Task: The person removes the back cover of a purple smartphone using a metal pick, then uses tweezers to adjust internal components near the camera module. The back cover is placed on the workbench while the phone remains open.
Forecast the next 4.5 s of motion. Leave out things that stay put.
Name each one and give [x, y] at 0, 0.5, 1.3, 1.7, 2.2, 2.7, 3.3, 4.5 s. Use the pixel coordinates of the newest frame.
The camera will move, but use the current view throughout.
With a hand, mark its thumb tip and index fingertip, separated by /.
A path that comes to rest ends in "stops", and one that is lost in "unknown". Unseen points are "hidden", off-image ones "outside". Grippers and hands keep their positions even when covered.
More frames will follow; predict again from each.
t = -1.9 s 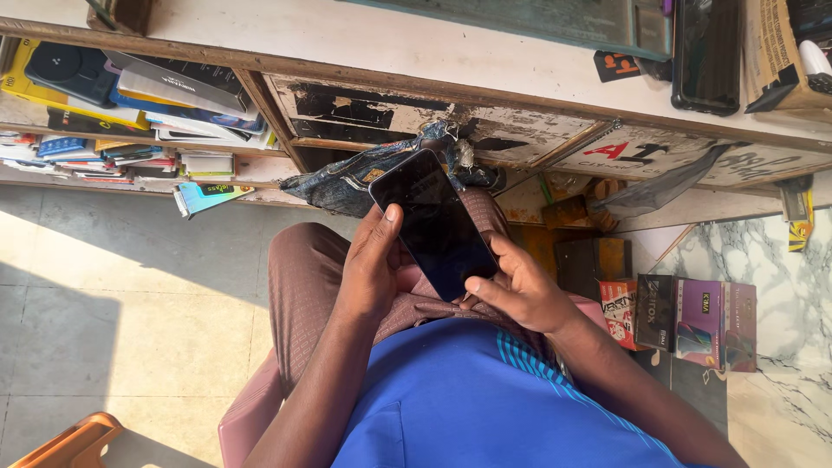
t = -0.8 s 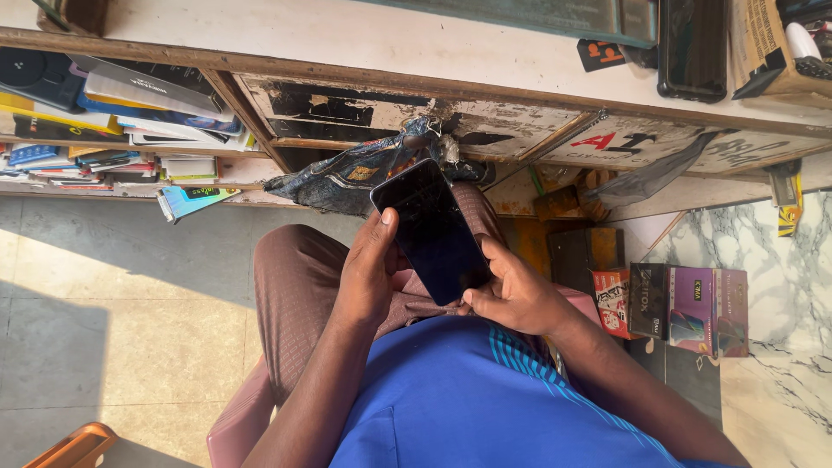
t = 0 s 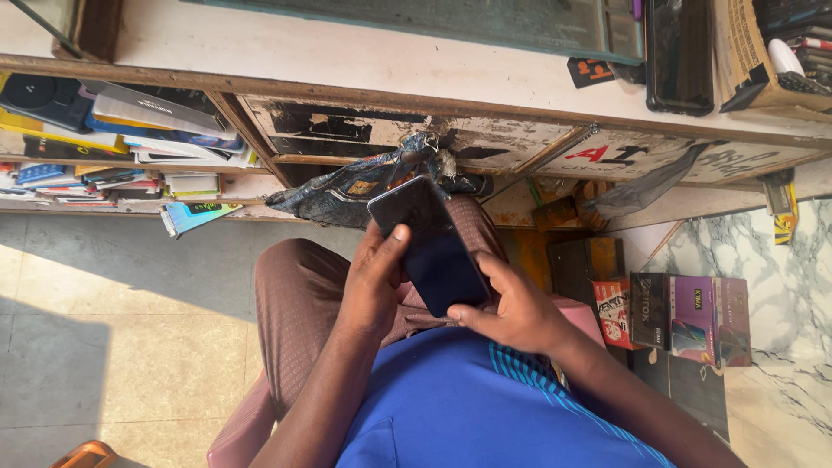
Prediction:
purple smartphone: [429, 246] [416, 275] [408, 275] [410, 291] [416, 296] [411, 293] [426, 301] [417, 306]
black and orange pry card: [591, 72] [591, 72] [591, 72] [591, 72] [591, 72] [601, 128] [529, 230] [583, 85]
left hand: [400, 225]/[412, 206] [354, 244]/[390, 191] [328, 242]/[419, 201] [332, 250]/[426, 224] [339, 254]/[432, 231] [339, 249]/[431, 230] [357, 252]/[462, 239] [346, 260]/[441, 241]
right hand: [453, 313]/[453, 275] [452, 325]/[450, 287] [446, 346]/[428, 323] [486, 262]/[497, 244] [596, 142]/[626, 97] [617, 144]/[621, 138] [501, 244]/[510, 219] [526, 218]/[527, 213]

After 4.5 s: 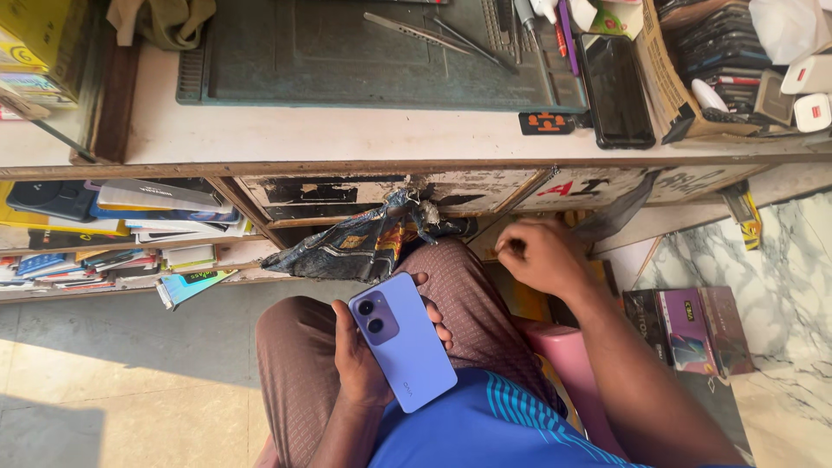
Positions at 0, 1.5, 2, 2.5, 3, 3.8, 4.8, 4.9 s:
purple smartphone: [402, 342] [393, 343] [387, 353] [395, 363] [403, 367] [416, 375] [420, 395] [420, 396]
metal pick on a cord: hidden [515, 284] [459, 310] [468, 308] [456, 308] [449, 318] [455, 332] [456, 333]
left hand: [330, 305]/[418, 278] [331, 307]/[416, 287] [323, 316]/[412, 294] [333, 321]/[418, 302] [348, 321]/[427, 303] [372, 337]/[443, 331] [384, 364]/[446, 338] [384, 366]/[448, 346]
right hand: [497, 249]/[498, 244] [535, 281]/[541, 275] [483, 316]/[469, 302] [466, 316]/[455, 307] [470, 312]/[465, 301] [454, 323]/[454, 313] [467, 335]/[463, 326] [469, 337]/[464, 328]

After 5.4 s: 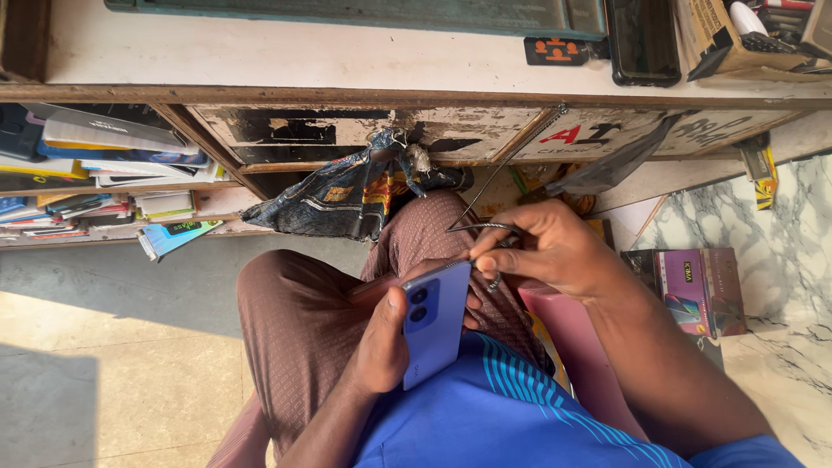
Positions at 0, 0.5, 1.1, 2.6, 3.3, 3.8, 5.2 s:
purple smartphone: [433, 322] [430, 324] [430, 326] [410, 311] [407, 311] [409, 309] [415, 309]
metal pick on a cord: [473, 260] [470, 262] [468, 262] [443, 248] [437, 250] [442, 250] [440, 242]
left hand: [389, 287]/[460, 267] [380, 285]/[459, 278] [386, 275]/[460, 285] [357, 260]/[441, 259] [350, 264]/[433, 262] [355, 264]/[434, 264] [361, 258]/[440, 259]
right hand: [486, 264]/[478, 255] [480, 259]/[472, 262] [472, 258]/[466, 257] [457, 241]/[451, 255] [451, 256]/[444, 259] [455, 258]/[445, 258] [457, 246]/[444, 238]

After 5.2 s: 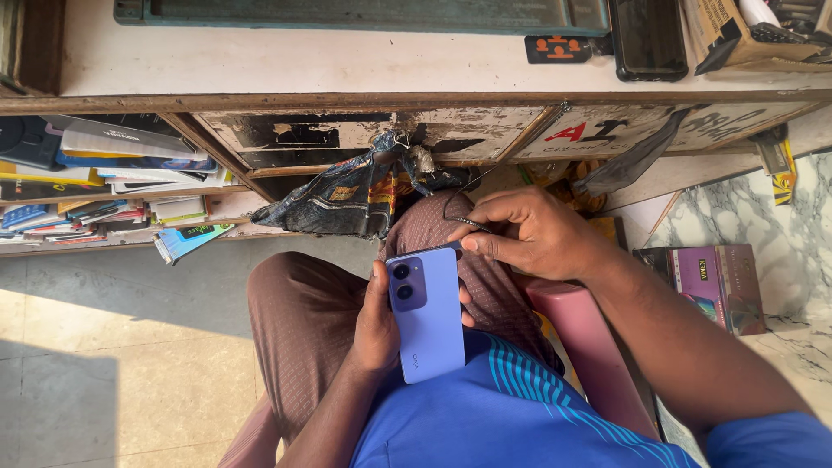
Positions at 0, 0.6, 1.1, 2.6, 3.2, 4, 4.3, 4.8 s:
purple smartphone: [426, 315] [429, 321] [408, 312] [422, 308] [424, 313] [431, 314] [430, 320] [425, 308]
black and orange pry card: [558, 49] [558, 49] [558, 49] [466, 235] [459, 237] [471, 244] [474, 252] [470, 258]
metal pick on a cord: [451, 246] [450, 247] [408, 226] [427, 230] [426, 232] [442, 235] [442, 241] [427, 228]
left hand: [371, 263]/[452, 263] [375, 266]/[455, 267] [347, 261]/[423, 251] [363, 262]/[445, 255] [364, 267]/[444, 264] [377, 268]/[450, 269] [380, 266]/[445, 263] [364, 261]/[438, 253]
right hand: [469, 250]/[456, 241] [460, 242]/[444, 236] [451, 147]/[452, 104] [452, 247]/[443, 244] [441, 251]/[441, 251] [457, 256]/[483, 266] [456, 270]/[467, 273] [452, 271]/[467, 284]

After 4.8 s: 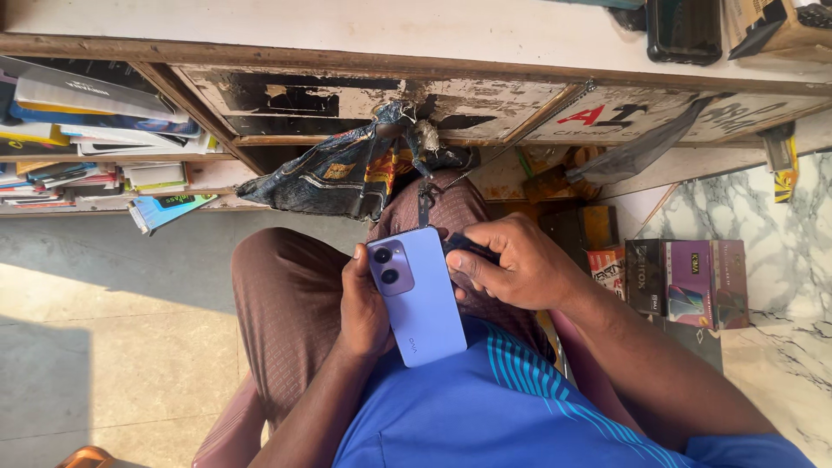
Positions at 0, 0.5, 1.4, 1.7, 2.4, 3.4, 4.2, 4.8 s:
purple smartphone: [417, 296] [415, 302] [422, 312] [427, 313] [418, 315] [399, 289] [415, 305] [439, 311]
black and orange pry card: [469, 247] [472, 243] [482, 274] [480, 301] [478, 354] [467, 350] [469, 264] [518, 220]
metal pick on a cord: [424, 213] [409, 223] [420, 236] [432, 235] [418, 235] [366, 207] [409, 219] [461, 222]
left hand: [355, 245]/[434, 240] [348, 251]/[426, 251] [360, 255]/[428, 249] [368, 256]/[443, 249] [351, 271]/[423, 250] [316, 267]/[376, 213] [343, 261]/[418, 243] [378, 259]/[461, 240]
right hand: [449, 260]/[463, 274] [446, 253]/[462, 262] [459, 293]/[484, 300] [469, 323]/[484, 331] [472, 374]/[500, 370] [454, 356]/[470, 370] [460, 264]/[459, 265] [504, 197]/[485, 179]

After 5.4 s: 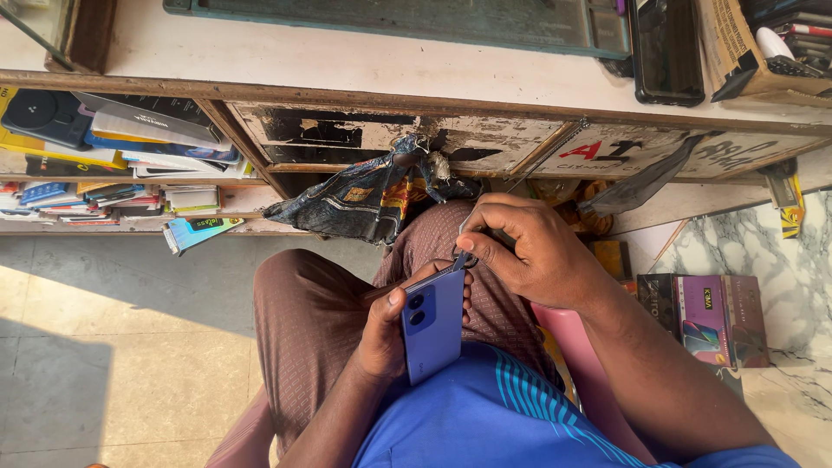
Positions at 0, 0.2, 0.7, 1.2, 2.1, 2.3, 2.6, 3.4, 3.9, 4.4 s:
purple smartphone: [432, 322] [431, 322] [434, 321] [432, 321] [423, 315] [422, 312] [409, 307] stops
black and orange pry card: [502, 239] [498, 240] hidden hidden hidden [505, 238] [572, 220] [455, 269] [458, 275] [456, 279]
metal pick on a cord: [459, 261] [457, 260] [465, 258] [457, 258] [452, 258] [454, 254] [522, 218] hidden hidden hidden
left hand: [398, 290]/[464, 272] [400, 296]/[462, 270] [405, 268]/[467, 268] [406, 267]/[460, 259] [392, 273]/[451, 264] [385, 268]/[448, 264] [364, 263]/[431, 257] stops
right hand: [459, 243]/[471, 242] [457, 245]/[467, 242] [460, 248]/[476, 236] [448, 252]/[465, 241] [457, 248]/[464, 237] [464, 241]/[470, 238] [560, 212]/[559, 206] [451, 269]/[449, 257] [452, 275]/[457, 267] [452, 276]/[455, 269]

